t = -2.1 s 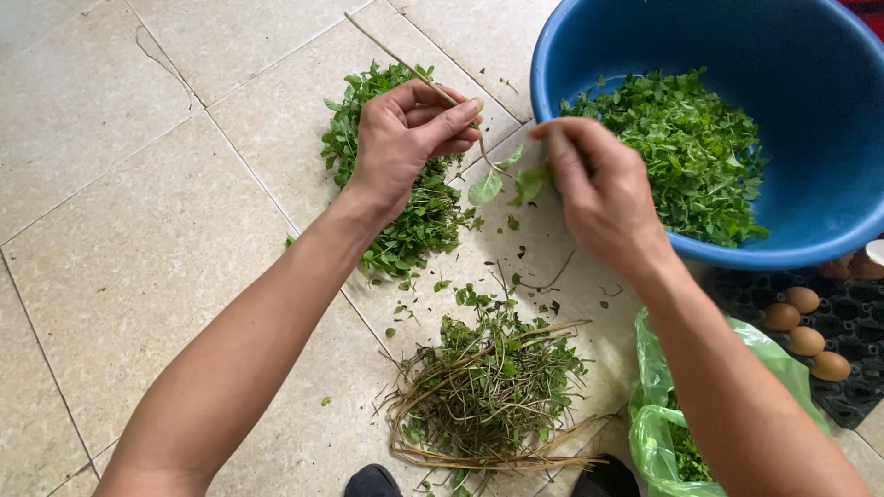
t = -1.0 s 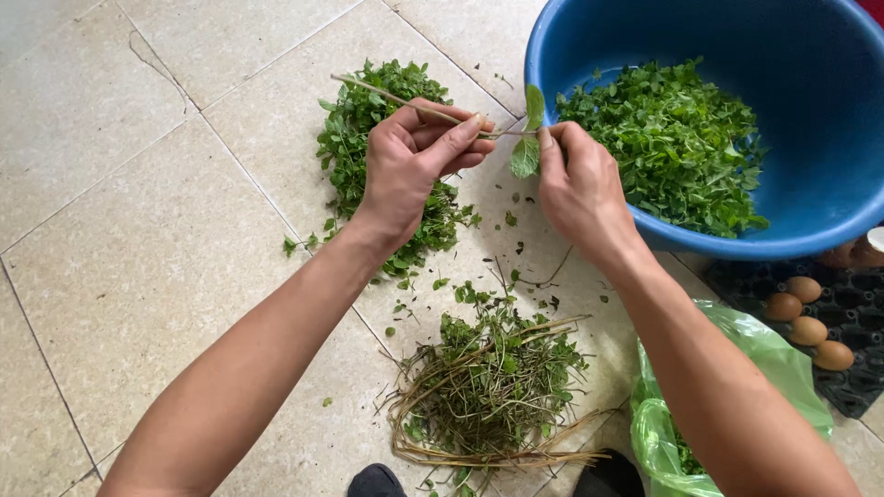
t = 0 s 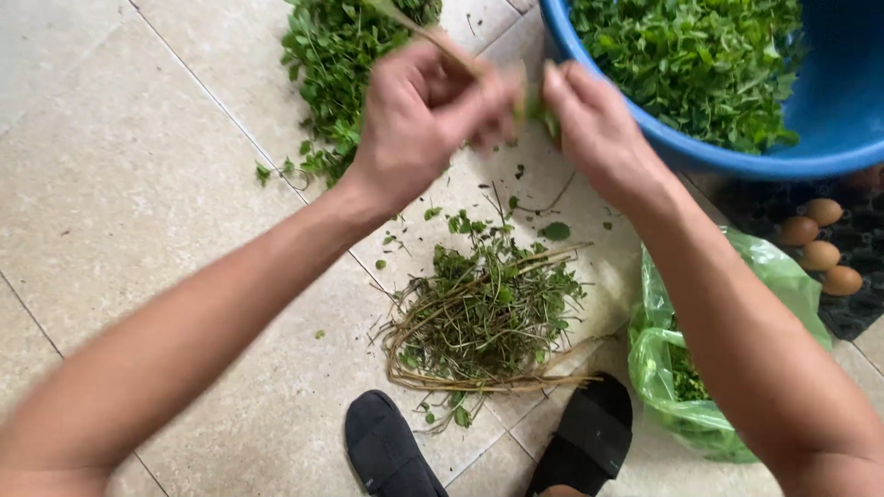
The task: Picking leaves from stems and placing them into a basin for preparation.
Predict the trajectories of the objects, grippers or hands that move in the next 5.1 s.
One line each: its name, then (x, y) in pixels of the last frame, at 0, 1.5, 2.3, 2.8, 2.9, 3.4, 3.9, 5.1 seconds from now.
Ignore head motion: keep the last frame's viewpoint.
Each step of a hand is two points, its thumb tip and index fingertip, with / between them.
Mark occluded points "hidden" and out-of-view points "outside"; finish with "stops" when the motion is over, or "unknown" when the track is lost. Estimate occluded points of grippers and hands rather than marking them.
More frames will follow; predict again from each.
handful of plucked mint leaves: (550, 121) (525, 164) (518, 154) (530, 182) (532, 186) (532, 164) (532, 134) (522, 167)
small mint sprig: hidden (435, 142) (484, 261) hidden hidden hidden hidden hidden
small mint sprig: hidden hidden hidden hidden (391, 121) (436, 153) (418, 184) (457, 265)
left hand: (487, 56)/(483, 59) (436, 111)/(439, 121) (477, 257)/(478, 265) (370, 129)/(380, 129) (362, 122)/(372, 128) (436, 147)/(439, 142) (424, 185)/(424, 184) (451, 272)/(442, 282)
right hand: (554, 67)/(547, 93) (510, 132)/(480, 139) (522, 114)/(511, 134) (516, 156)/(496, 162) (516, 160)/(497, 168) (476, 117)/(450, 114) (491, 143)/(484, 156) (513, 140)/(502, 153)

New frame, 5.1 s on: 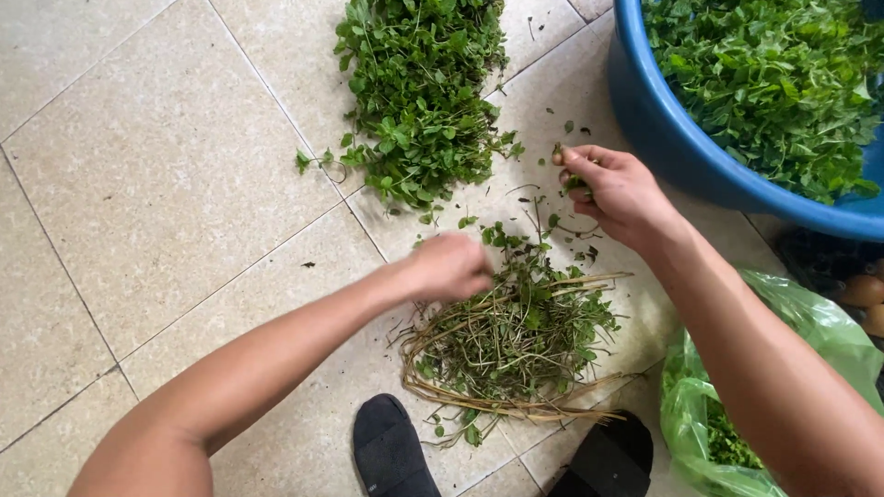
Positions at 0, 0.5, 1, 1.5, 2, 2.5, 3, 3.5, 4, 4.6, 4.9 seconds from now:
handful of plucked mint leaves: (575, 181) (512, 156) (531, 170) (547, 172) (569, 186) (553, 177) (523, 145) (531, 146) (538, 167) (578, 187) (569, 182)
small mint sprig: hidden hidden hidden hidden (465, 116) (452, 99) (488, 137) (477, 121) (492, 176) hidden hidden
left hand: (483, 280)/(473, 288) (473, 172)/(474, 170) (425, 135)/(433, 127) (424, 145)/(429, 139) (469, 105)/(467, 107) (434, 73)/(430, 72) (477, 116)/(486, 132) (464, 96)/(464, 106) (491, 171)/(498, 184) (430, 151)/(438, 155) (460, 106)/(453, 115)
right hand: (568, 152)/(554, 162) (503, 164)/(509, 162) (508, 182)/(524, 168) (538, 147)/(533, 160) (567, 138)/(566, 167) (524, 129)/(498, 135) (492, 130)/(493, 141) (487, 135)/(482, 125) (534, 134)/(523, 152) (558, 149)/(550, 166) (543, 147)/(517, 157)

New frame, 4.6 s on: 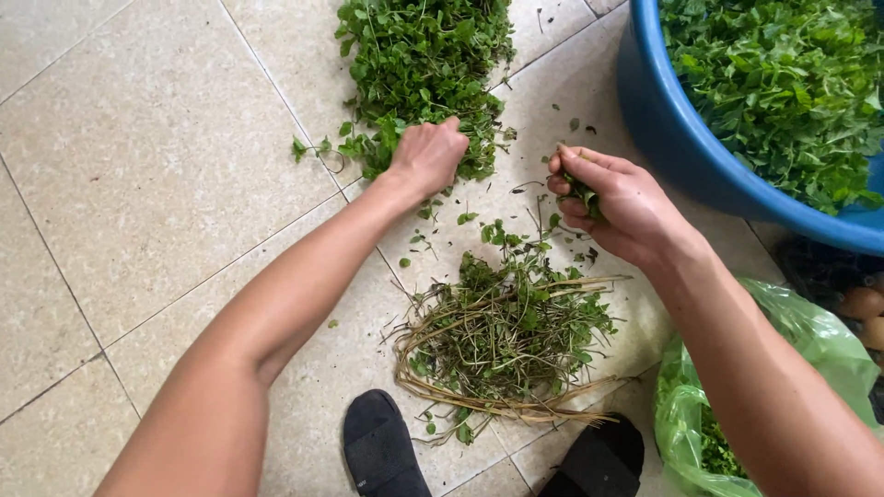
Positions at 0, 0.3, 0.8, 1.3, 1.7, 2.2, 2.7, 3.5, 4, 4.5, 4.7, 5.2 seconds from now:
handful of plucked mint leaves: (583, 193) (575, 188) (556, 180) (551, 148) (549, 141) (533, 168) (545, 151) (535, 170) (538, 196) (533, 212) (490, 222) (494, 209)
leafy mint sprig: (463, 138) (470, 129) (491, 172) (483, 166) (481, 172) (471, 150) (482, 149) (503, 138) (486, 260) hidden hidden hidden
tiny mint sprig: hidden hidden hidden hidden hidden hidden hidden hidden hidden (412, 231) (441, 224) (467, 208)
left hand: (431, 148)/(439, 153) (466, 105)/(458, 114) (498, 151)/(500, 150) (480, 135)/(481, 128) (492, 159)/(497, 152) (479, 131)/(475, 127) (485, 121)/(480, 102) (481, 103)/(481, 94) (484, 253)/(487, 247) (400, 238)/(399, 240) (440, 231)/(439, 230) (458, 204)/(459, 202)
right hand: (564, 154)/(556, 171) (550, 151)/(523, 161) (553, 111)/(525, 104) (513, 137)/(507, 124) (501, 142)/(498, 146) (489, 167)/(477, 166) (512, 141)/(499, 154) (518, 128)/(497, 149) (523, 151)/(512, 169) (505, 187)/(493, 206) (461, 227)/(451, 215) (491, 213)/(485, 203)

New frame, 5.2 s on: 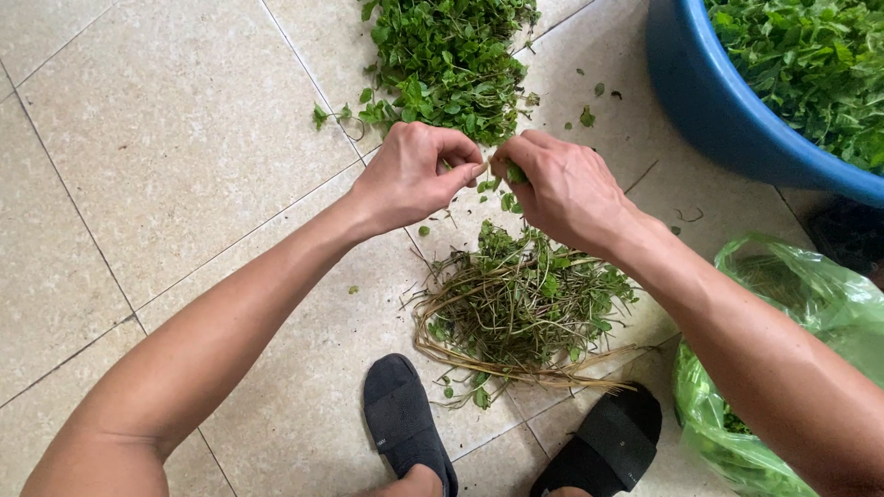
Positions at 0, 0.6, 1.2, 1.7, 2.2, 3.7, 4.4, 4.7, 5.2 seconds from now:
handful of plucked mint leaves: (515, 173) (577, 165) (537, 163) (557, 143) (495, 178) (486, 192) (545, 161) (559, 129) (553, 147)
curved mint sprig: hidden hidden hidden hidden hidden (427, 155) (445, 135) (483, 146) (501, 153)
left hand: (477, 167)/(478, 166) (465, 191)/(458, 185) (485, 140)/(480, 143) (503, 237)/(502, 240) (427, 155)/(440, 160) (414, 164)/(417, 156) (439, 129)/(438, 127) (486, 140)/(485, 154) (499, 164)/(508, 166)
right hand: (511, 176)/(505, 166) (556, 133)/(565, 136) (499, 167)/(505, 146) (538, 122)/(535, 147) (501, 175)/(513, 190) (483, 190)/(491, 194) (531, 140)/(507, 128) (519, 106)/(510, 115) (505, 150)/(500, 150)

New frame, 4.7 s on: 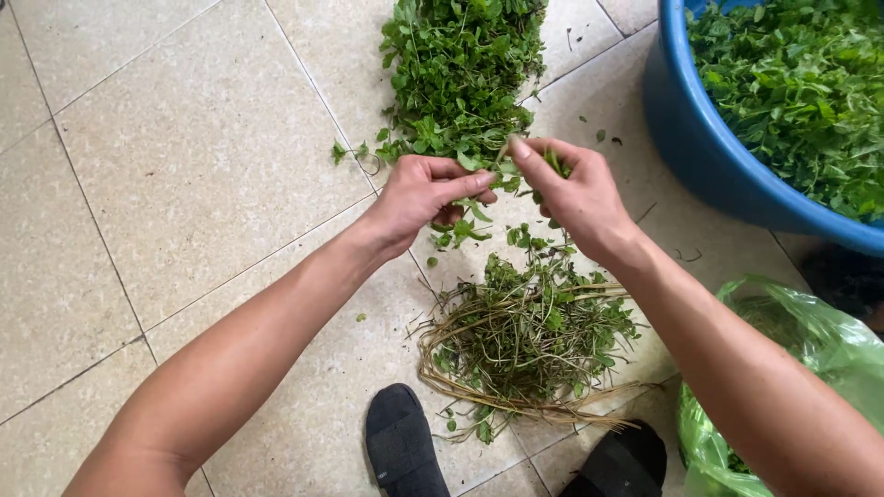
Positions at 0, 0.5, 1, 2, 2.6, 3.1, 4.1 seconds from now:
handful of plucked mint leaves: (554, 168) (548, 185) (589, 182) (587, 199) (580, 213) (575, 198) (617, 193)
curved mint sprig: (483, 182) (500, 189) (460, 149) (494, 317) hidden hidden hidden
tiny mint sprig: hidden hidden hidden hidden (496, 223) (519, 207) (495, 207)
left hand: (486, 177)/(485, 189) (498, 199)/(506, 202) (454, 158)/(464, 162) (482, 325)/(482, 321) (487, 212)/(485, 211) (519, 202)/(523, 192) (501, 191)/(504, 194)
right hand: (516, 148)/(509, 155) (503, 188)/(500, 186) (572, 152)/(551, 174) (581, 148)/(572, 176) (546, 196)/(555, 211) (547, 164)/(537, 179) (604, 136)/(600, 169)

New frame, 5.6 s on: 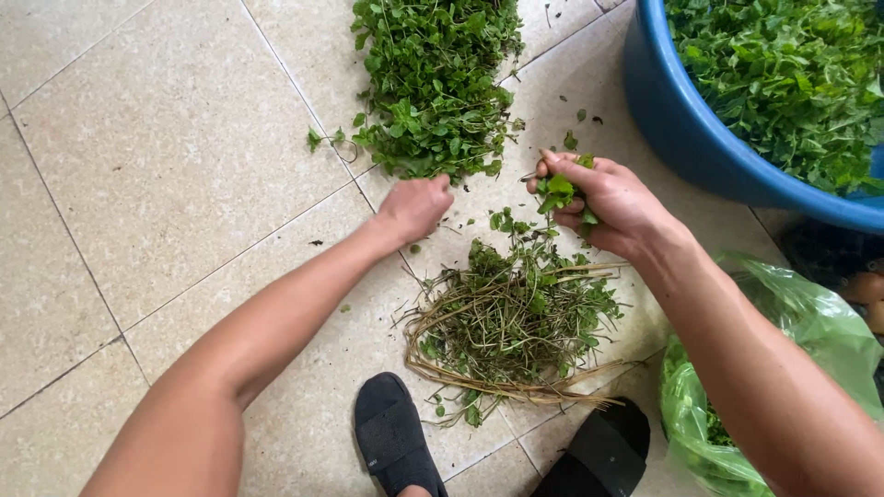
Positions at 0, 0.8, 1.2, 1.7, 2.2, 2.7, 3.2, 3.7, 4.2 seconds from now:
handful of plucked mint leaves: (564, 192) (521, 164) (526, 158) (547, 160) (530, 168) (547, 151) (540, 143) (540, 159) (540, 169)
long pale-stemmed mint sprig: hidden (462, 144) (483, 156) (476, 137) (477, 158) (465, 127) (478, 123) (470, 97) (467, 120)
left hand: (430, 199)/(438, 197) (474, 113)/(471, 102) (483, 114)/(484, 99) (466, 91)/(462, 76) (479, 143)/(484, 121) (470, 116)/(454, 111) (471, 105)/(463, 104) (447, 67)/(447, 74) (439, 92)/(436, 98)
right hand: (549, 155)/(542, 171) (474, 160)/(475, 133) (487, 138)/(483, 135) (516, 147)/(508, 143) (486, 164)/(481, 168) (518, 127)/(512, 149) (513, 131)/(514, 137) (500, 141)/(483, 156) (507, 154)/(497, 173)

